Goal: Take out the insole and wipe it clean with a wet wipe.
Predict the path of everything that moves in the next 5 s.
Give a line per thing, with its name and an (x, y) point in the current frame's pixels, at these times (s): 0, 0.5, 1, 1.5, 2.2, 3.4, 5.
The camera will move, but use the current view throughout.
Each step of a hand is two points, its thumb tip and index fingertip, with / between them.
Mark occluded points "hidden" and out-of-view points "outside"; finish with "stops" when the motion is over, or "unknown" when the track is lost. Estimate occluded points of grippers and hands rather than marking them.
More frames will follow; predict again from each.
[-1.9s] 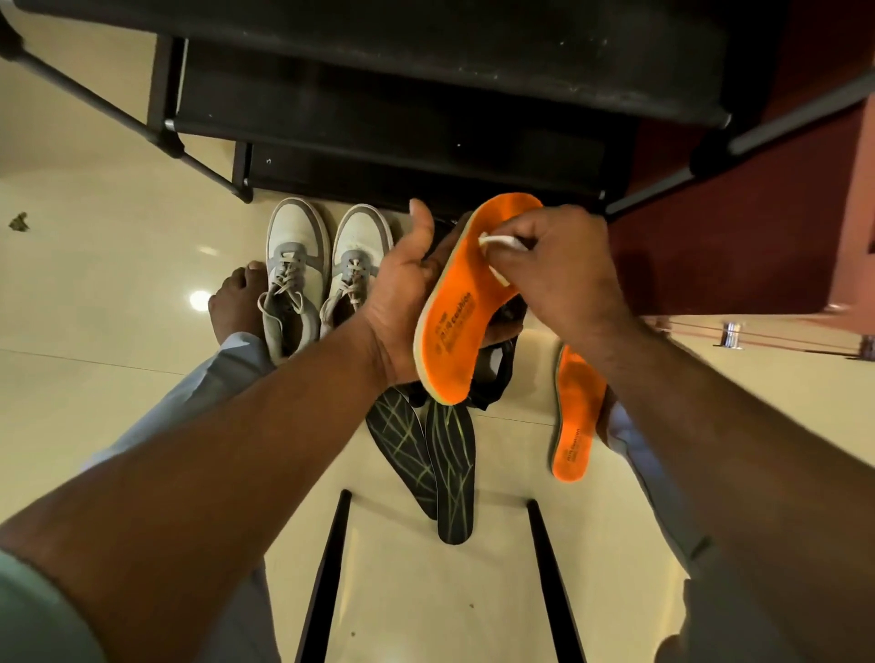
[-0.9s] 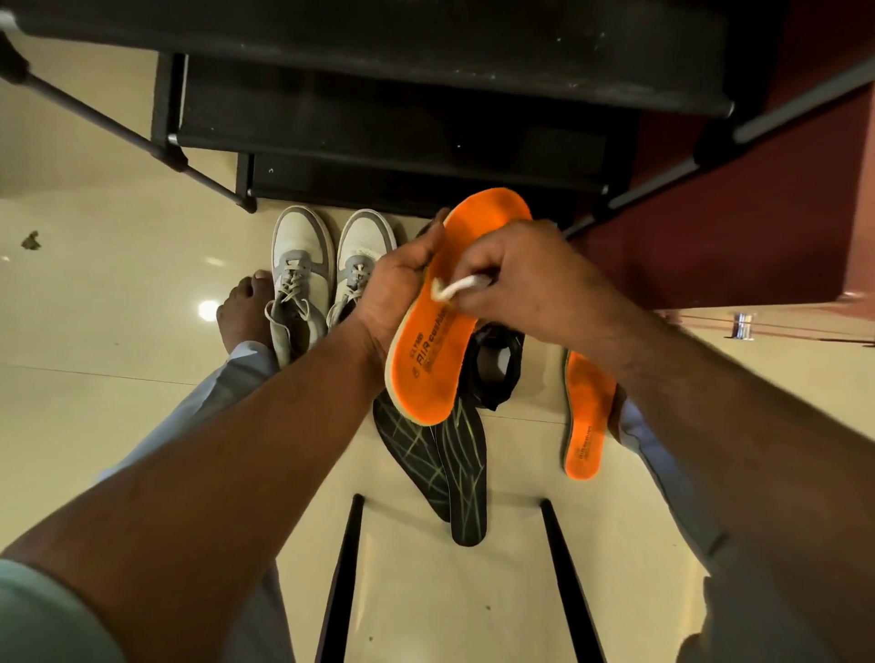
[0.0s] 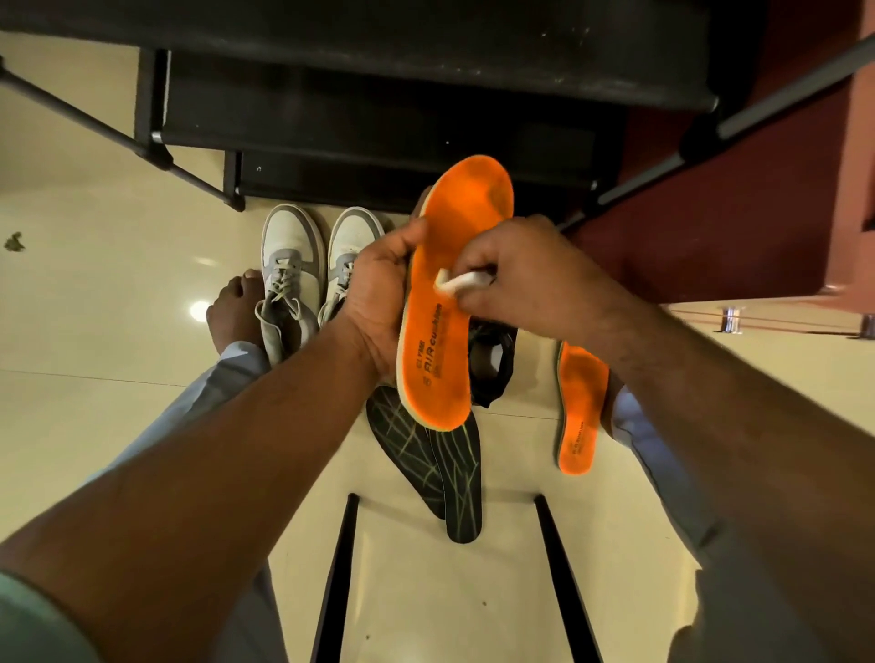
orange insole: (440, 295) (433, 294) (451, 337) (440, 354) (459, 376) (441, 331) (543, 397)
folded white and yellow wipe: (461, 282) (440, 305) (478, 250) (441, 318) (465, 269) (452, 373) (570, 363)
left hand: (427, 225)/(472, 252) (404, 223)/(472, 254) (422, 213)/(496, 237) (410, 220)/(498, 254) (444, 240)/(507, 267) (392, 219)/(464, 245) (530, 386)/(537, 382)
right hand: (449, 295)/(443, 291) (428, 316)/(428, 313) (465, 260)/(457, 251) (431, 330)/(421, 322) (457, 275)/(443, 269) (458, 385)/(442, 375) (562, 361)/(564, 365)

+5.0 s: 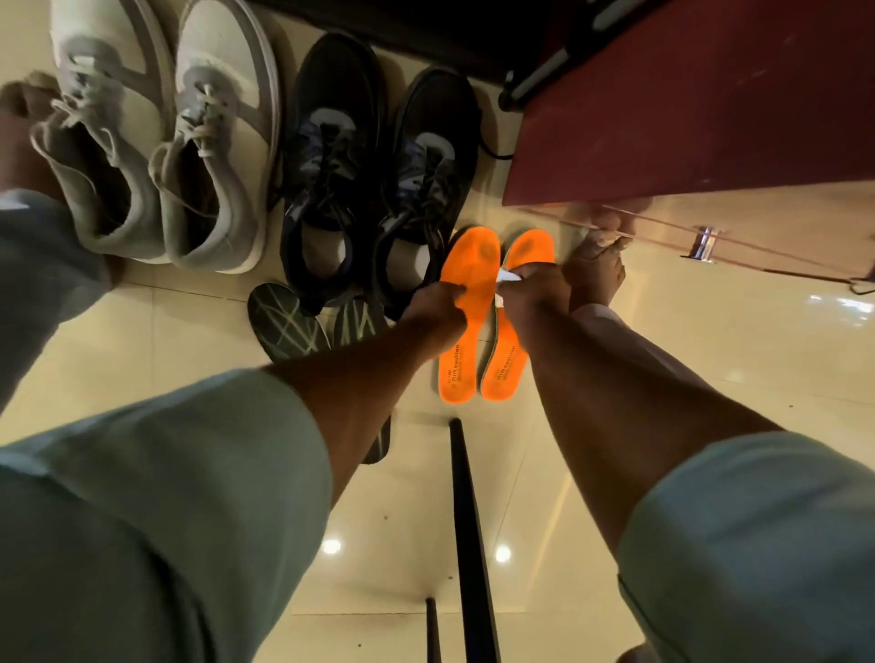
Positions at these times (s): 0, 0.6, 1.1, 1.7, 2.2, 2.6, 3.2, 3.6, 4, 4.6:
black insole with green lines: (361, 335) (363, 382) (351, 417) (215, 373) (296, 286) (309, 298) (309, 292) (306, 295) (316, 300) (307, 317)
folded white and yellow wipe: (507, 276) (376, 360) (375, 357) (319, 95) outside outside outside outside outside outside
left hand: (455, 300)/(465, 296) (337, 341)/(341, 322) (324, 328)/(329, 339) outside outside outside/(434, 27) outside/(420, 51) outside/(405, 41) outside outside/(389, 32)
right hand: (499, 273)/(500, 279) (368, 364)/(380, 349) (364, 358)/(373, 347) (275, 88)/(259, 18) outside outside outside outside (349, 3)/outside (422, 5)/outside

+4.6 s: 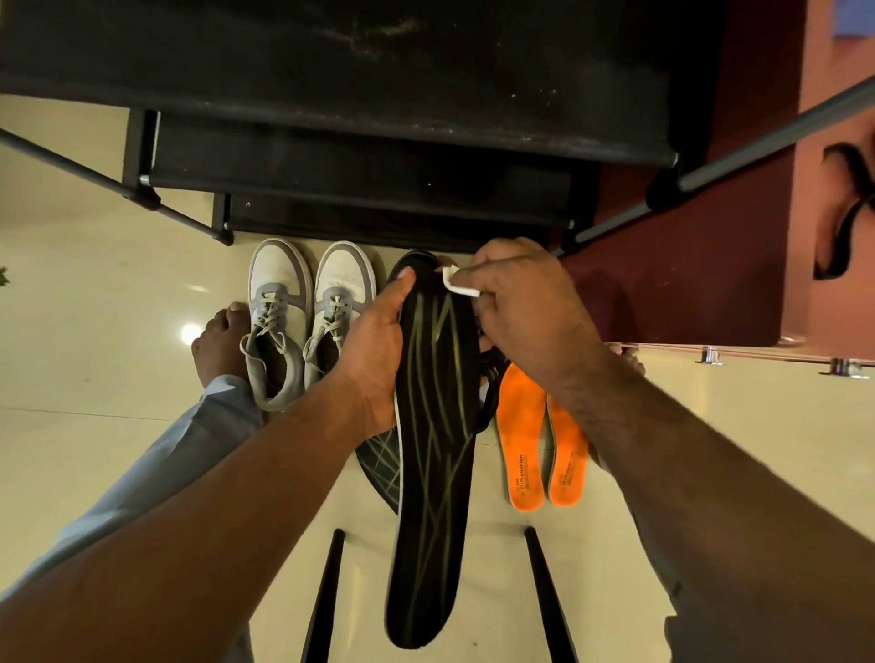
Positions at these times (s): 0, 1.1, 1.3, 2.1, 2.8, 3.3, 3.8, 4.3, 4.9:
black insole with green lines: (436, 444) (435, 458) (432, 448) (443, 439) (440, 433) (441, 427) (439, 412) (431, 413) (436, 421)
folded white and yellow wipe: (458, 283) (451, 293) (449, 324) (433, 291) (423, 296) (424, 298) (438, 305) (409, 309) (428, 308)
left hand: (406, 273)/(467, 296) (407, 270)/(462, 300) (386, 268)/(445, 277) (402, 260)/(464, 281) (398, 262)/(443, 265) (390, 260)/(433, 253) (382, 257)/(417, 240) (380, 255)/(417, 236) (376, 256)/(424, 249)
right hand: (483, 287)/(451, 280) (470, 289)/(437, 283) (466, 316)/(431, 313) (461, 297)/(427, 278) (449, 299)/(419, 292) (447, 306)/(415, 289) (442, 306)/(420, 299) (424, 317)/(405, 312) (444, 316)/(429, 313)

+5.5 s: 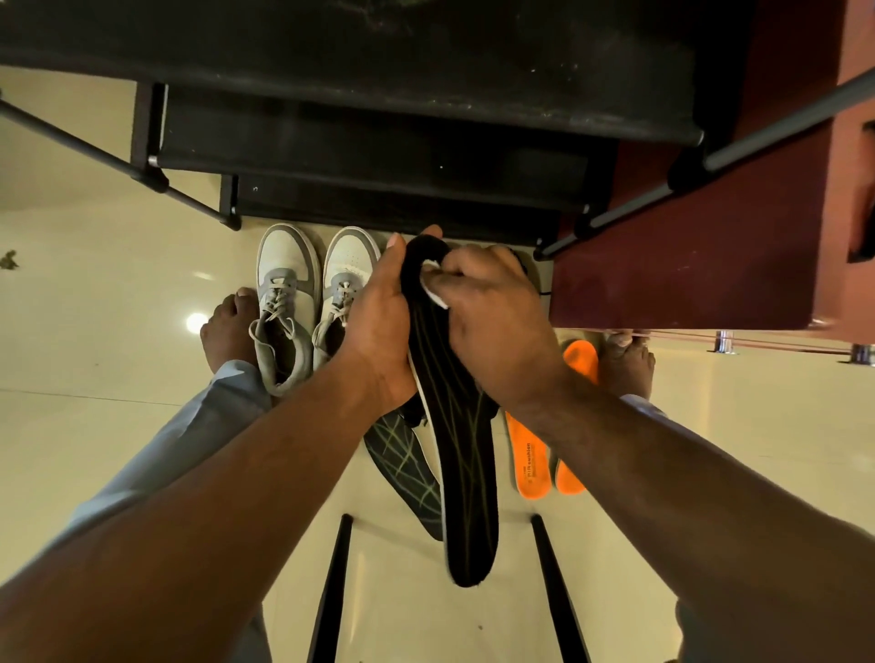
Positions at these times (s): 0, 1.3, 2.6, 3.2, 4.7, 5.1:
black insole with green lines: (457, 410) (465, 395) (455, 381) (451, 377) stops
folded white and yellow wipe: (432, 284) (453, 248) (441, 270) (424, 276) (445, 273) (457, 268)
left hand: (397, 237)/(446, 236) (401, 233)/(482, 258) (384, 229)/(476, 254) (392, 228)/(476, 256) (380, 226)/(467, 247) (377, 226)/(468, 246)
right hand: (442, 288)/(423, 280) (459, 256)/(451, 234) (445, 273)/(434, 262) (428, 279)/(417, 271) (455, 278)/(444, 270) (462, 270)/(456, 264)

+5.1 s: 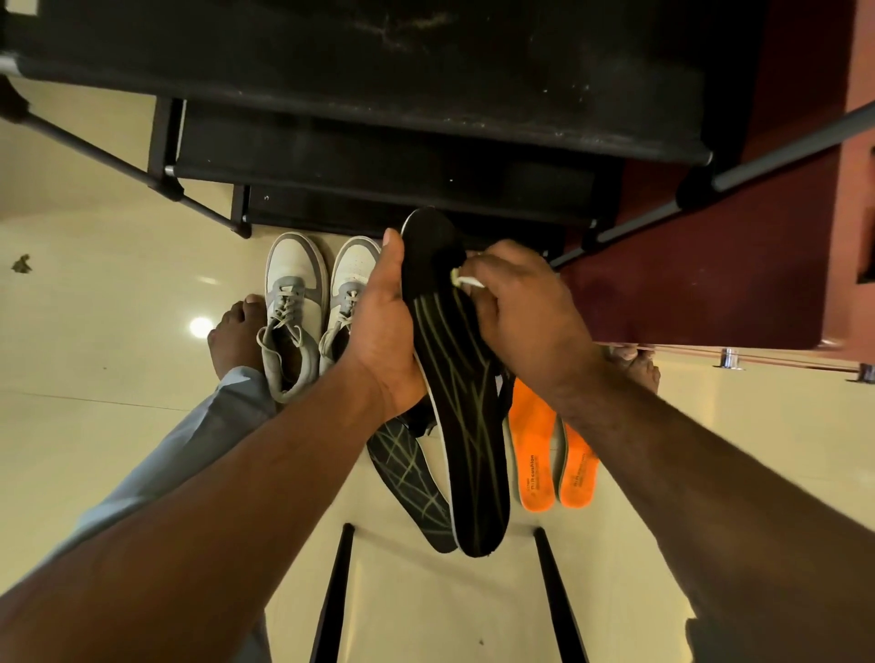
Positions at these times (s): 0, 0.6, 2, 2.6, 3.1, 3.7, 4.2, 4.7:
folded white and yellow wipe: (466, 280) (442, 293) (432, 302) (420, 311) (455, 294) (424, 299) (463, 281) (428, 288)
left hand: (390, 239)/(478, 260) (388, 238)/(475, 264) (385, 225)/(465, 260) (381, 225)/(460, 260) (381, 230)/(466, 259) (387, 228)/(472, 258) (391, 239)/(473, 263) (395, 240)/(478, 270)
right hand: (472, 283)/(466, 276) (450, 296)/(436, 293) (437, 305)/(419, 297) (423, 311)/(406, 304) (462, 299)/(446, 293) (434, 302)/(419, 295) (462, 281)/(454, 280) (429, 291)/(417, 283)

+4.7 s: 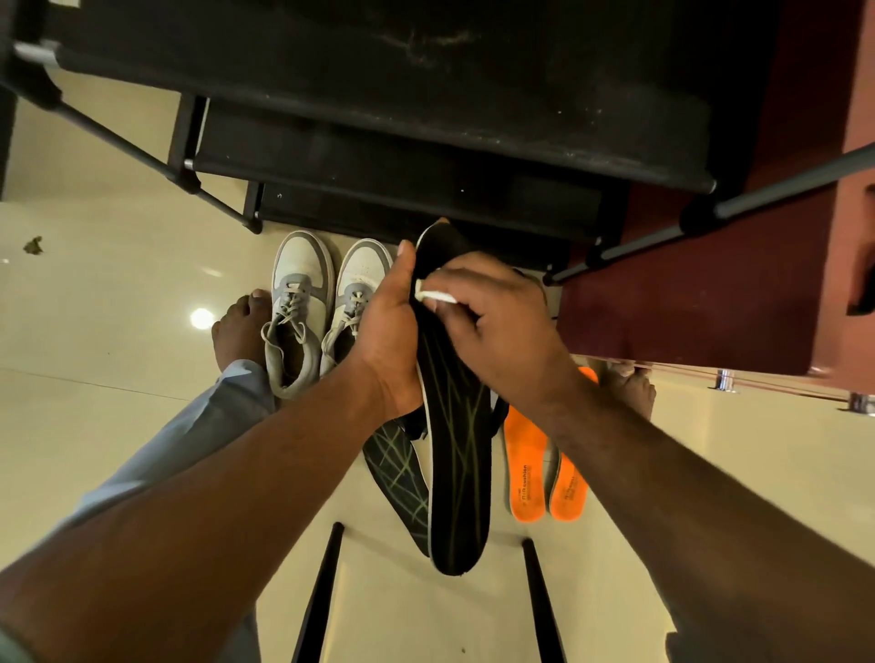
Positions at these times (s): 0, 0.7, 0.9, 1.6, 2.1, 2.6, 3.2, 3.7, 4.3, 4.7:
black insole with green lines: (454, 396) (459, 403) (460, 406) (449, 402) (449, 413) (448, 405) (450, 353) (453, 357) (428, 321) (443, 342)
folded white and yellow wipe: (435, 294) (454, 269) (488, 257) (448, 278) (443, 294) (432, 320) (485, 274) (494, 269) (507, 245) (497, 246)
left hand: (406, 246)/(484, 279) (431, 257)/(497, 288) (436, 258)/(501, 292) (426, 250)/(488, 284) (420, 253)/(487, 284) (407, 249)/(482, 288) (355, 221)/(447, 241) (385, 250)/(448, 261) (347, 219)/(453, 249) (414, 242)/(495, 268)
right hand: (436, 298)/(425, 289) (460, 272)/(444, 256) (491, 256)/(479, 241) (452, 279)/(437, 263) (435, 292)/(424, 285) (423, 322)/(413, 319) (474, 275)/(472, 271) (485, 268)/(490, 263) (499, 252)/(503, 245) (500, 252)/(491, 237)

